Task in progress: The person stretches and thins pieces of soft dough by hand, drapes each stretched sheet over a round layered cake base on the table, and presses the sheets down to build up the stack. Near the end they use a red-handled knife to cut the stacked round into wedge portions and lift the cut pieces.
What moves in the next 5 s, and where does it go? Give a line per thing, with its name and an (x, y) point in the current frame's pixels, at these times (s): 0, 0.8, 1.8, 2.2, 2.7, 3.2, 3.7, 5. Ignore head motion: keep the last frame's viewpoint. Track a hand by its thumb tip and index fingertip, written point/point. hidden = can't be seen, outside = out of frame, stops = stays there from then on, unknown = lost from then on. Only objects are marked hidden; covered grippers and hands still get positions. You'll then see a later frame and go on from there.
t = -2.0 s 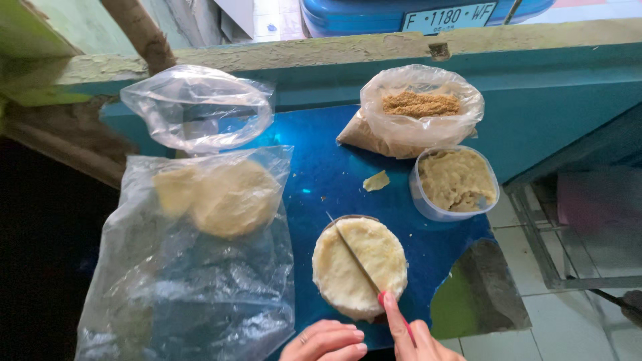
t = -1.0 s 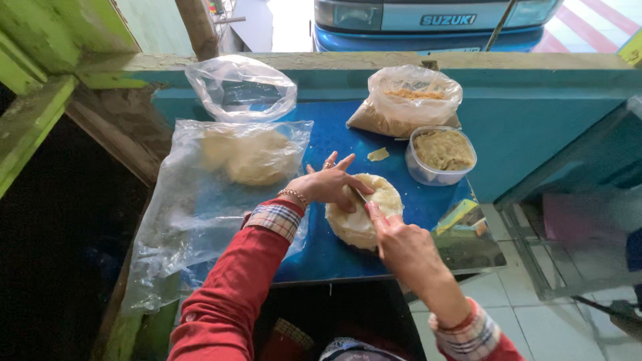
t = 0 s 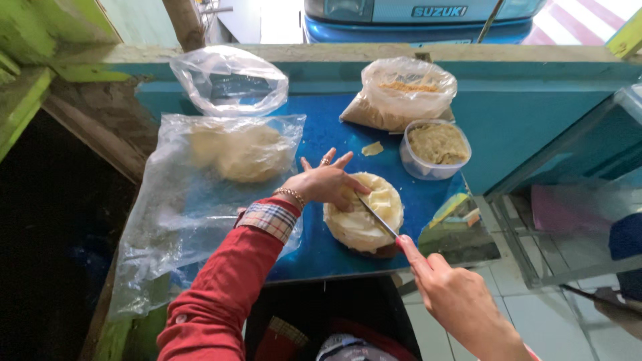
red-handled knife: (389, 231) (403, 260) (402, 259) (400, 258) (401, 264) (402, 267) (422, 286) (436, 300)
left hand: (349, 214)/(367, 191) (356, 207)/(371, 189) (370, 228)/(367, 227) (363, 234)/(368, 224) (372, 214)/(386, 202) (373, 214)/(387, 200) (370, 216)/(384, 202) (376, 219)/(389, 202)
right hand: (420, 277)/(401, 232) (431, 313)/(419, 270) (428, 308)/(415, 262) (427, 308)/(414, 262) (424, 314)/(411, 269) (434, 320)/(422, 278) (467, 348)/(441, 296) (490, 354)/outside

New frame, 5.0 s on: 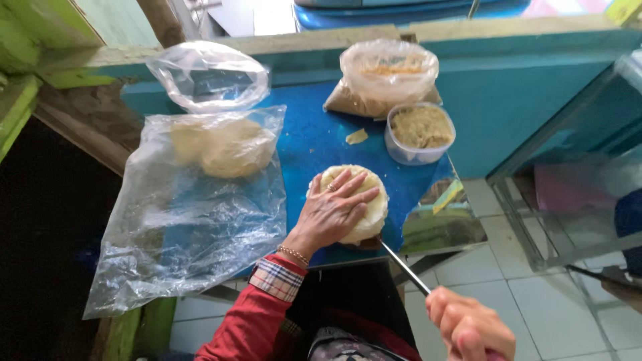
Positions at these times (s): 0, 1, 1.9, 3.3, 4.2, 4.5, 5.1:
red-handled knife: (419, 285) (404, 207) (346, 198) (382, 260) (438, 211) (433, 203) (386, 219)
left hand: (364, 207)/(377, 190) (352, 234)/(351, 221) (354, 214)/(354, 205) (372, 186)/(375, 181) (372, 190)/(369, 181) (370, 199)/(367, 172) (372, 202)/(371, 189)
right hand: (470, 336)/(464, 349) (445, 278)/(452, 299) (416, 237)/(412, 259) (433, 313)/(431, 323) (509, 222)/(475, 215) (448, 209)/(472, 193) (433, 218)/(420, 192)

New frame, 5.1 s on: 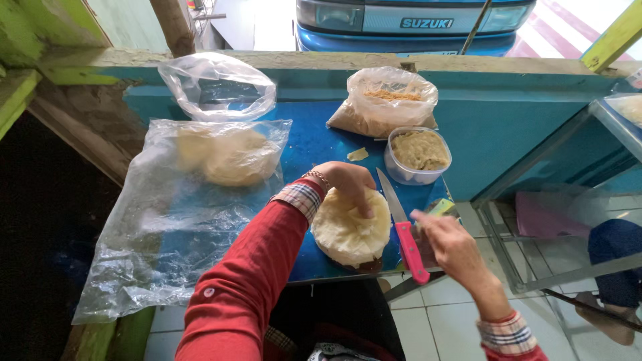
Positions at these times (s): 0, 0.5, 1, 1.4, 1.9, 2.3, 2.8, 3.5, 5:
red-handled knife: (403, 227) (403, 227) (403, 227) (403, 227) (403, 227) (403, 227) (403, 227) (403, 227) (393, 285)
stack of pale dough sheets: (351, 225) (351, 223) (344, 212) (364, 209) (357, 219) (356, 222) (355, 223) (354, 222) (350, 221)
left hand: (368, 218)/(367, 206) (363, 222)/(373, 196) (354, 200)/(346, 176) (353, 190)/(341, 178) (340, 208)/(313, 192) (328, 209)/(326, 196) (333, 202)/(324, 201) (332, 209)/(326, 190) (331, 219)/(317, 197)
right hand: (425, 237)/(415, 212) (357, 265)/(385, 229) (359, 237)/(370, 214) (393, 200)/(396, 169) (354, 190)/(350, 173) (348, 196)/(347, 192) (342, 195)/(345, 189) (344, 190)/(346, 183) (410, 336)/(442, 356)

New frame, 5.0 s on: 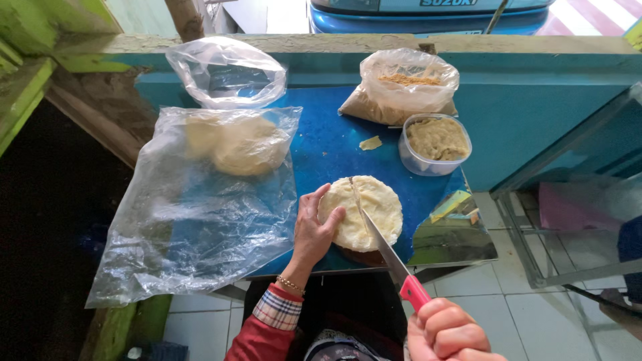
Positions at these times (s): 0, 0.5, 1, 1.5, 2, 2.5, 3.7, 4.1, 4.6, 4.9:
red-handled knife: (403, 281) (385, 279) (385, 278) (377, 263) (408, 318) (466, 253) (424, 231) stops
stack of pale dough sheets: (361, 213) (364, 212) (362, 212) (360, 214) (362, 216) (362, 212) (332, 255) (334, 269) (351, 257) (368, 218)
half-round stack of dough sheets: hidden hidden hidden hidden hidden hidden (379, 210) (386, 209) (334, 156) (331, 157)
left hand: (342, 210)/(328, 186) (346, 208)/(331, 181) (366, 203)/(376, 195) (386, 207)/(396, 194) (389, 204)/(395, 190) (359, 178)/(351, 162) (331, 259)/(319, 233) (336, 272)/(323, 248) (339, 239)/(329, 226) (352, 204)/(347, 191)
right hand: (420, 332)/(454, 354) (381, 320)/(413, 346) (394, 320)/(405, 341) (394, 312)/(395, 318) outside (490, 310)/(488, 305) (370, 210)/(377, 168) (375, 207)/(377, 183) (321, 134)/(334, 120) (382, 152)/(354, 155)

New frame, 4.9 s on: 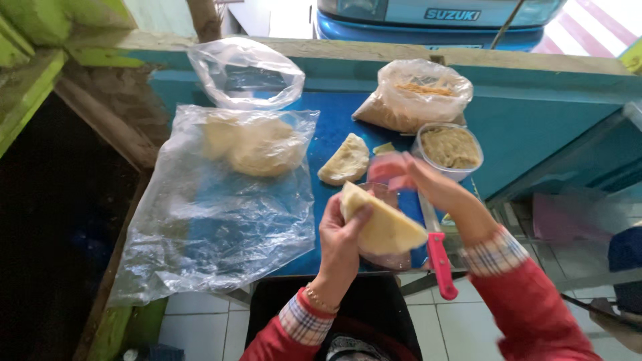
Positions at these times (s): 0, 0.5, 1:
red-handled knife: (434, 235) (434, 235) (465, 238)
stack of pale dough sheets: (381, 223) (371, 208) (373, 209)
left hand: (366, 208)/(360, 195) (356, 216)/(343, 201) (367, 238)/(370, 222)
right hand: (399, 158)/(368, 160) (400, 198)/(407, 177) (466, 259)/(468, 233)

